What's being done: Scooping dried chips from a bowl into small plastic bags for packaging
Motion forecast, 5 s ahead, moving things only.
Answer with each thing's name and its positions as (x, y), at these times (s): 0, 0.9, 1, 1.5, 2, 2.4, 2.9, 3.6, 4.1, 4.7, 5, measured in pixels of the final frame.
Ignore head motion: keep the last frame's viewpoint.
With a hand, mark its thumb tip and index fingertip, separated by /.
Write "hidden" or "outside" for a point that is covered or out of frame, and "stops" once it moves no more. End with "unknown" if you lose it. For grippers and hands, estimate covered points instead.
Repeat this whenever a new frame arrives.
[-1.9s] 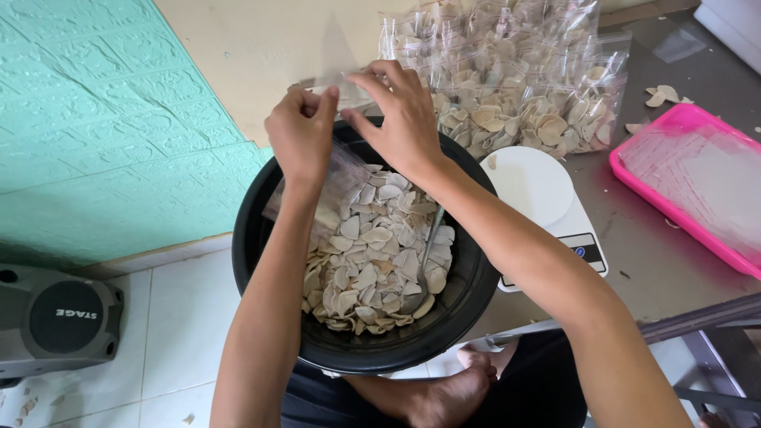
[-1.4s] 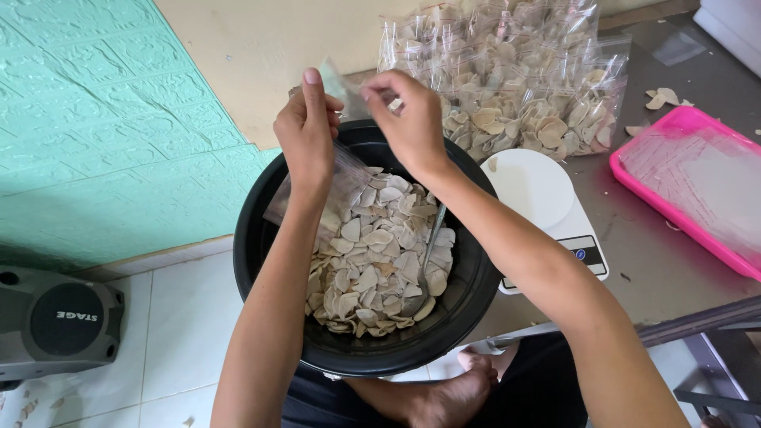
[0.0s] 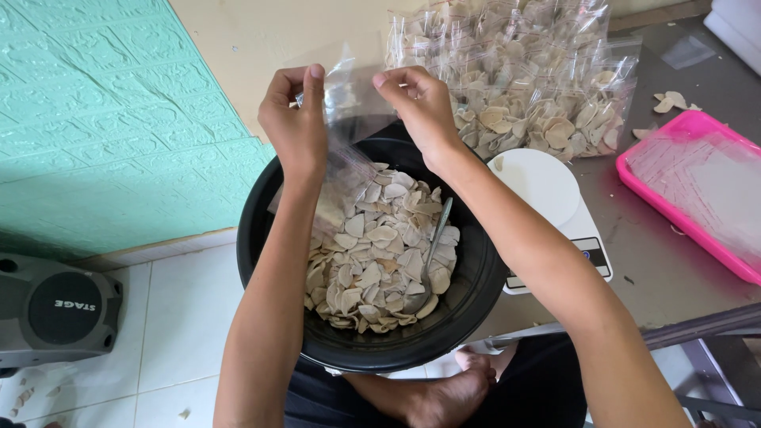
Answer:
small clear plastic bag: (351, 88) (349, 84) (347, 86) (350, 97) (351, 98) (351, 92) (358, 97) (351, 93) (351, 108) (359, 109) (353, 116)
left hand: (317, 63)/(323, 82) (311, 68)/(317, 71) (308, 68)/(311, 68) (320, 71)/(340, 84) (327, 72)/(352, 83) (314, 67)/(343, 74) (289, 68)/(343, 47) (290, 57)/(326, 69) (318, 67)/(360, 84) (314, 70)/(383, 93) (307, 68)/(372, 83)
right hand: (377, 76)/(378, 87) (396, 56)/(355, 52) (390, 67)/(356, 60) (365, 103)/(348, 83) (366, 112)/(351, 104) (361, 94)/(348, 65) (379, 78)/(353, 57) (387, 82)/(371, 89) (374, 99)/(362, 113) (388, 88)/(369, 104) (381, 103)/(370, 120)

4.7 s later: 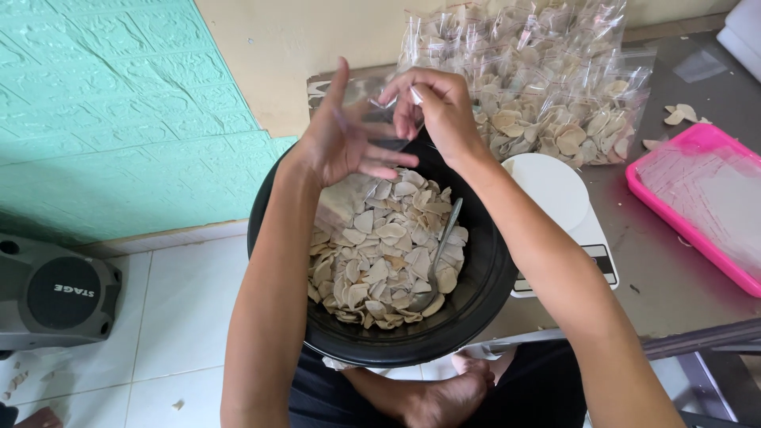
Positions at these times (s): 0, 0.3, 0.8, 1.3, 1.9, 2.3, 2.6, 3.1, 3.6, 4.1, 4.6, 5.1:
small clear plastic bag: (378, 105) (371, 111) (375, 102) (378, 104) (382, 104) (381, 98) (356, 110) (407, 135) (428, 118) (421, 103) (411, 101) (441, 90)
metal spoon: (440, 250) (440, 250) (440, 250) (440, 250) (440, 250) (443, 257) (454, 258) (449, 262) stops
left hand: (338, 63)/(401, 90) (333, 60)/(391, 80) (344, 72)/(390, 78) (328, 65)/(389, 79) (335, 52)/(404, 73) (314, 50)/(402, 66) (330, 91)/(362, 80) (378, 146)/(381, 149) (366, 101)/(395, 84) (403, 110)/(403, 120) (405, 107)/(376, 138) (419, 124)/(421, 129)
right hand: (407, 85)/(389, 100) (399, 100)/(388, 116) (429, 79)/(405, 85) (435, 94)/(422, 87) (479, 138)/(463, 145) (459, 244)/(447, 238) (473, 245)/(470, 238) (476, 147)/(475, 139) (460, 94)/(458, 100) (481, 98)/(512, 64) (415, 145)/(431, 121) (440, 135)/(447, 112)

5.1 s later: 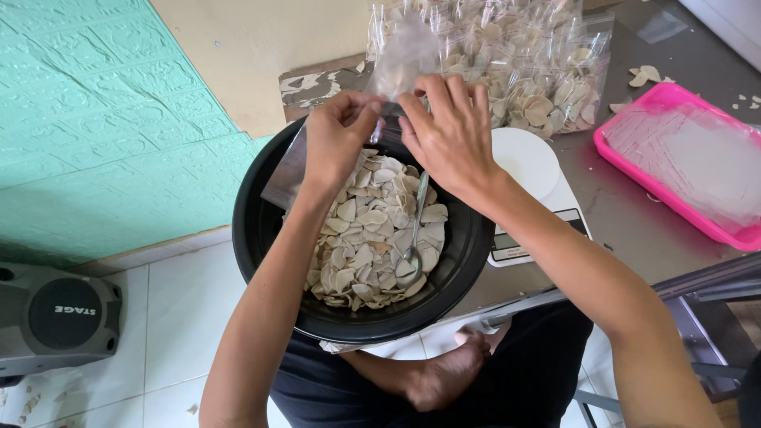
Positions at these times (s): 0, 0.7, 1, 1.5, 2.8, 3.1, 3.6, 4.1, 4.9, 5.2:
small clear plastic bag: (398, 71) (377, 74) (397, 62) (378, 99) (346, 105) (342, 111) (337, 106) (334, 117) stops
metal spoon: (416, 228) (416, 228) (416, 228) (416, 228) (416, 228) (416, 228) (416, 228) (411, 236) (413, 182) (392, 207)
left hand: (380, 107)/(383, 111) (359, 90)/(367, 122) (398, 119)/(410, 118) (373, 112)/(358, 39) (350, 98)/(342, 55) (339, 94)/(340, 49) (328, 92)/(328, 49) (298, 82)/(292, 44) (286, 79)/(287, 47) (289, 80)/(288, 50)
right hand: (404, 116)/(407, 92) (391, 150)/(377, 113) (430, 98)/(409, 78) (415, 91)/(381, 91) (373, 150)/(345, 100) (364, 138)/(338, 103) (368, 135)/(342, 120) (423, 199)/(406, 208) (446, 178)/(420, 166) (425, 198)/(402, 192)

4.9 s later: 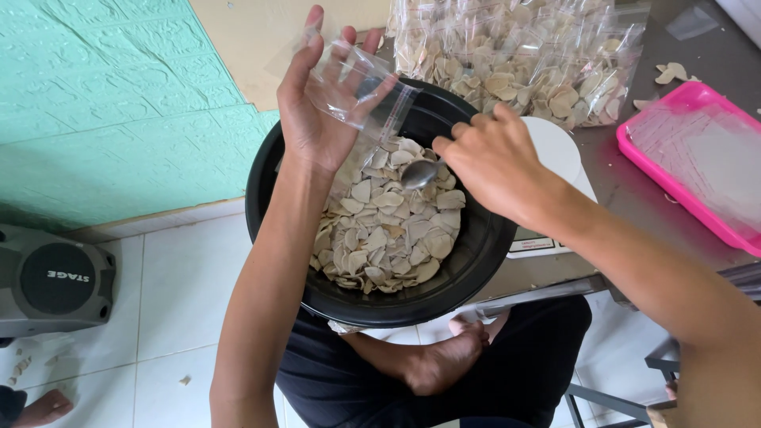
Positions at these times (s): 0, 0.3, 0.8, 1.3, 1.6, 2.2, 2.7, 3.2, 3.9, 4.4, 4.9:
small clear plastic bag: (357, 88) (360, 89) (359, 90) (352, 85) (338, 83) (372, 86) (371, 90) (367, 103) (402, 56) (386, 69) (355, 62)
metal spoon: (438, 165) (412, 189) (393, 192) (382, 193) (428, 168) (414, 86) (461, 80) (420, 86) (474, 14) (441, 42) (418, 63)
left hand: (319, 42)/(317, 8) (321, 43)/(319, 11) (324, 45)/(321, 14) (312, 43)/(311, 13) (290, 41)/(292, 17) (318, 47)/(333, 38) (318, 75)/(333, 58) (302, 105)/(338, 79) (335, 41)/(363, 12) (360, 37)/(343, 5) (342, 30)/outside
right hand: (471, 163)/(444, 148) (445, 182)/(422, 174) (402, 191)/(401, 188) (408, 196)/(403, 193) (467, 173)/(454, 167) (464, 79)/(451, 78) (520, 66)/(516, 73) (479, 65)/(482, 79) (445, 48)/(436, 70) (408, 78)/(410, 100) (418, 81)/(405, 108)

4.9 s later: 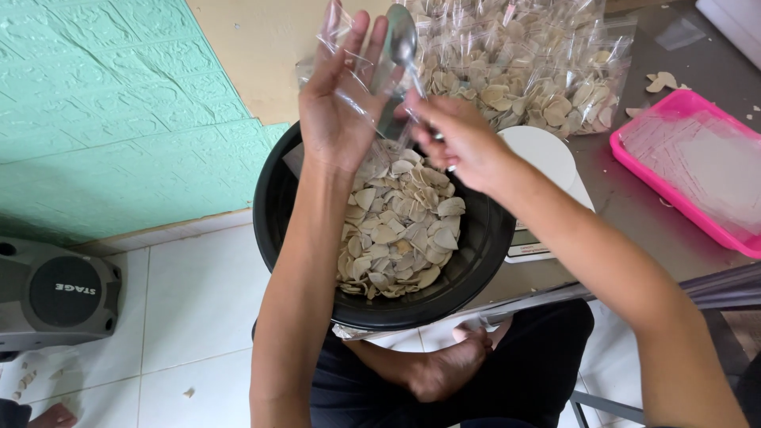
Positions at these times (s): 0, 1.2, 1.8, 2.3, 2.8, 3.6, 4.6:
small clear plastic bag: (357, 77) (363, 100) (367, 103) (364, 99) (356, 118) (337, 123) (338, 117)
metal spoon: (415, 78) (436, 215) (436, 232) (428, 227) (422, 213) (423, 150) (409, 125)
left hand: (344, 48)/(338, 9) (325, 72)/(331, 43) (326, 72)/(335, 55) (321, 69)/(327, 54) (304, 79)/(314, 50) (291, 108)/(312, 75) (311, 121)/(321, 98)
right hand: (416, 95)/(404, 120) (451, 211)/(454, 213) (444, 230)/(446, 229) (442, 223)/(437, 222) (443, 209)/(436, 207) (465, 137)/(455, 134) (441, 117)/(433, 114)

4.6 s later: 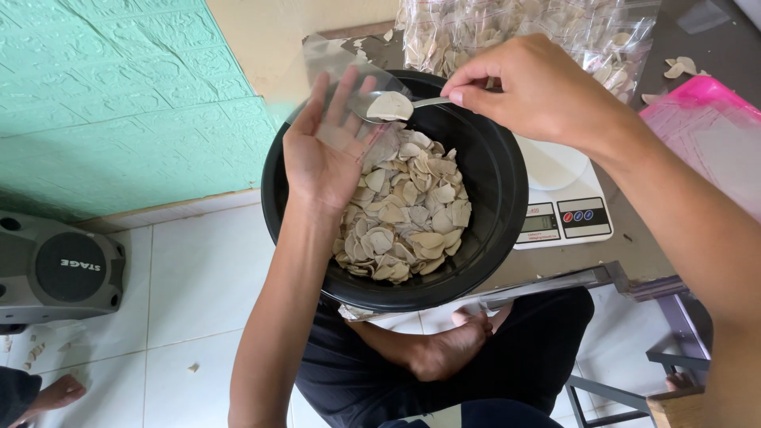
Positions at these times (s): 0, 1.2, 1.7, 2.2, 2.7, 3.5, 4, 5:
small clear plastic bag: (345, 95) (308, 131) (348, 140) (347, 136) (370, 140) (420, 93) (417, 95) (413, 98)
metal spoon: (423, 103) (436, 133) (449, 155) (444, 200) (442, 186) stops
left hand: (317, 99)/(328, 74) (297, 136)/(258, 122) (336, 159)/(331, 137) (350, 177)/(320, 147) (342, 171)/(329, 150) (437, 129)/(406, 47) (401, 125)/(382, 29) (408, 108)/(404, 40)
right hand: (453, 97)/(445, 94) (451, 136)/(444, 136) (463, 155)/(456, 160) (455, 194)/(459, 201) (417, 166)/(413, 166) (432, 90)/(444, 92) (463, 58)/(462, 41) (411, 116)/(401, 76)

